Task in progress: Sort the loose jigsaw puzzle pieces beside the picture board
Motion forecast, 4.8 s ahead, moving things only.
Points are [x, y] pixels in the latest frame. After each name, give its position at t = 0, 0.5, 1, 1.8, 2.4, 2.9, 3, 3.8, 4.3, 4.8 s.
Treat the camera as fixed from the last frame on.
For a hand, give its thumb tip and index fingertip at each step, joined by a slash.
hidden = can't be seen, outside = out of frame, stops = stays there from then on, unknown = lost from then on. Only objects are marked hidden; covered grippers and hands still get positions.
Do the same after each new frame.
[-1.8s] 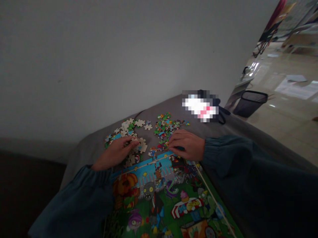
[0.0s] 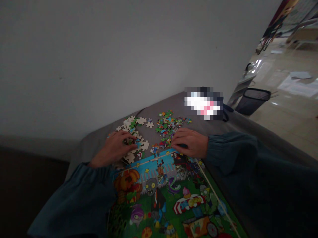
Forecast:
jigsaw puzzle piece: [145, 145] [145, 145] [145, 145] [147, 144] [145, 135] hidden hidden hidden hidden hidden
jigsaw puzzle piece: hidden hidden hidden hidden hidden [137, 149] [137, 149] [137, 148] [134, 134] hidden
left hand: [138, 144]/[135, 140] [136, 141]/[131, 143] [145, 142]/[141, 135] [149, 146]/[148, 139] [147, 138]/[145, 137] [130, 144]/[135, 140] [133, 144]/[136, 140] [138, 150]/[140, 143] [139, 137]/[139, 136] [129, 149]/[130, 142]

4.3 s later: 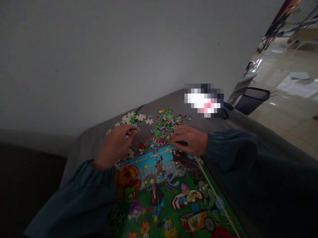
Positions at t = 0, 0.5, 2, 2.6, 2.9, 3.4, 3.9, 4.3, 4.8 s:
jigsaw puzzle piece: hidden hidden [129, 150] [132, 151] [131, 152] [135, 141] hidden hidden hidden
jigsaw puzzle piece: [149, 121] [149, 121] [149, 121] [149, 121] [149, 121] [149, 121] [149, 121] [149, 121] [145, 116]
left hand: [138, 133]/[138, 132] [128, 145]/[129, 138] [128, 155]/[129, 144] [134, 151]/[133, 148] [131, 157]/[132, 149] [141, 143]/[139, 136] [141, 132]/[143, 128] [150, 124]/[150, 123] [142, 118]/[141, 114]

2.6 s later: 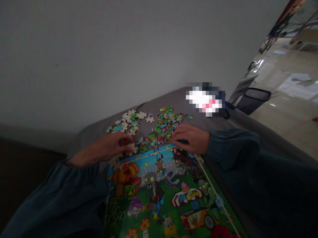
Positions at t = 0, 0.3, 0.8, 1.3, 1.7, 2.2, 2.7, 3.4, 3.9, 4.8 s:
jigsaw puzzle piece: [132, 149] [131, 150] [135, 139] hidden hidden hidden hidden hidden hidden hidden
jigsaw puzzle piece: [150, 119] [150, 119] [150, 119] [150, 119] [150, 119] [145, 114] [148, 111] hidden hidden hidden
left hand: [135, 149]/[133, 146] [131, 154]/[132, 147] [141, 141]/[140, 134] [142, 130]/[143, 126] [151, 122]/[151, 121] [143, 116]/[141, 112] [147, 115]/[146, 112] [135, 110]/[132, 109] unknown

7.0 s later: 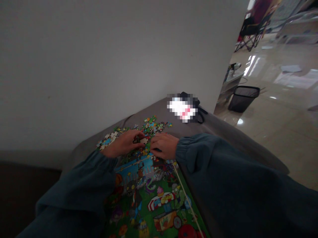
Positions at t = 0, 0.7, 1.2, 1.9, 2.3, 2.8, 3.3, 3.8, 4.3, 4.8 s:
left hand: [146, 144]/[144, 139] [135, 139]/[135, 133] [132, 133]/[134, 131] [122, 148]/[121, 144] [124, 143]/[123, 139] [126, 141]/[126, 136] [118, 137]/[118, 140] [120, 138]/[122, 141] [120, 145]/[123, 141] [118, 145]/[121, 146]

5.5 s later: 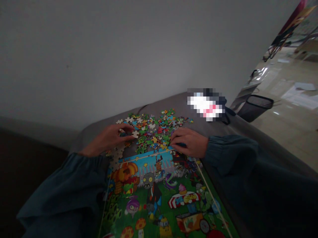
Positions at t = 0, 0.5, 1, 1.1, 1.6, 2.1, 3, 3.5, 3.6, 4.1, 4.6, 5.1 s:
jigsaw puzzle piece: [135, 134] [128, 144] [128, 144] [128, 144] hidden hidden hidden hidden hidden hidden hidden hidden
left hand: [136, 136]/[134, 132] [122, 139]/[118, 135] [121, 158]/[119, 146] [120, 154]/[119, 142] [125, 154]/[124, 145] [126, 156]/[121, 151] [129, 155]/[132, 147] [115, 149]/[117, 143] [115, 150]/[117, 144] [111, 147]/[109, 137] [112, 147]/[110, 138] [114, 147]/[111, 143]

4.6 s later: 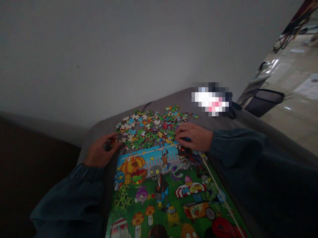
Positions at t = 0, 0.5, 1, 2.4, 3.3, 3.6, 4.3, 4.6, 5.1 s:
left hand: [120, 142]/[117, 134] [122, 142]/[119, 139] [132, 138]/[132, 133] [129, 145]/[128, 145] [133, 150]/[131, 140] [133, 149]/[131, 145] [137, 157]/[138, 149] [135, 150]/[138, 151] [126, 127]/[127, 128]

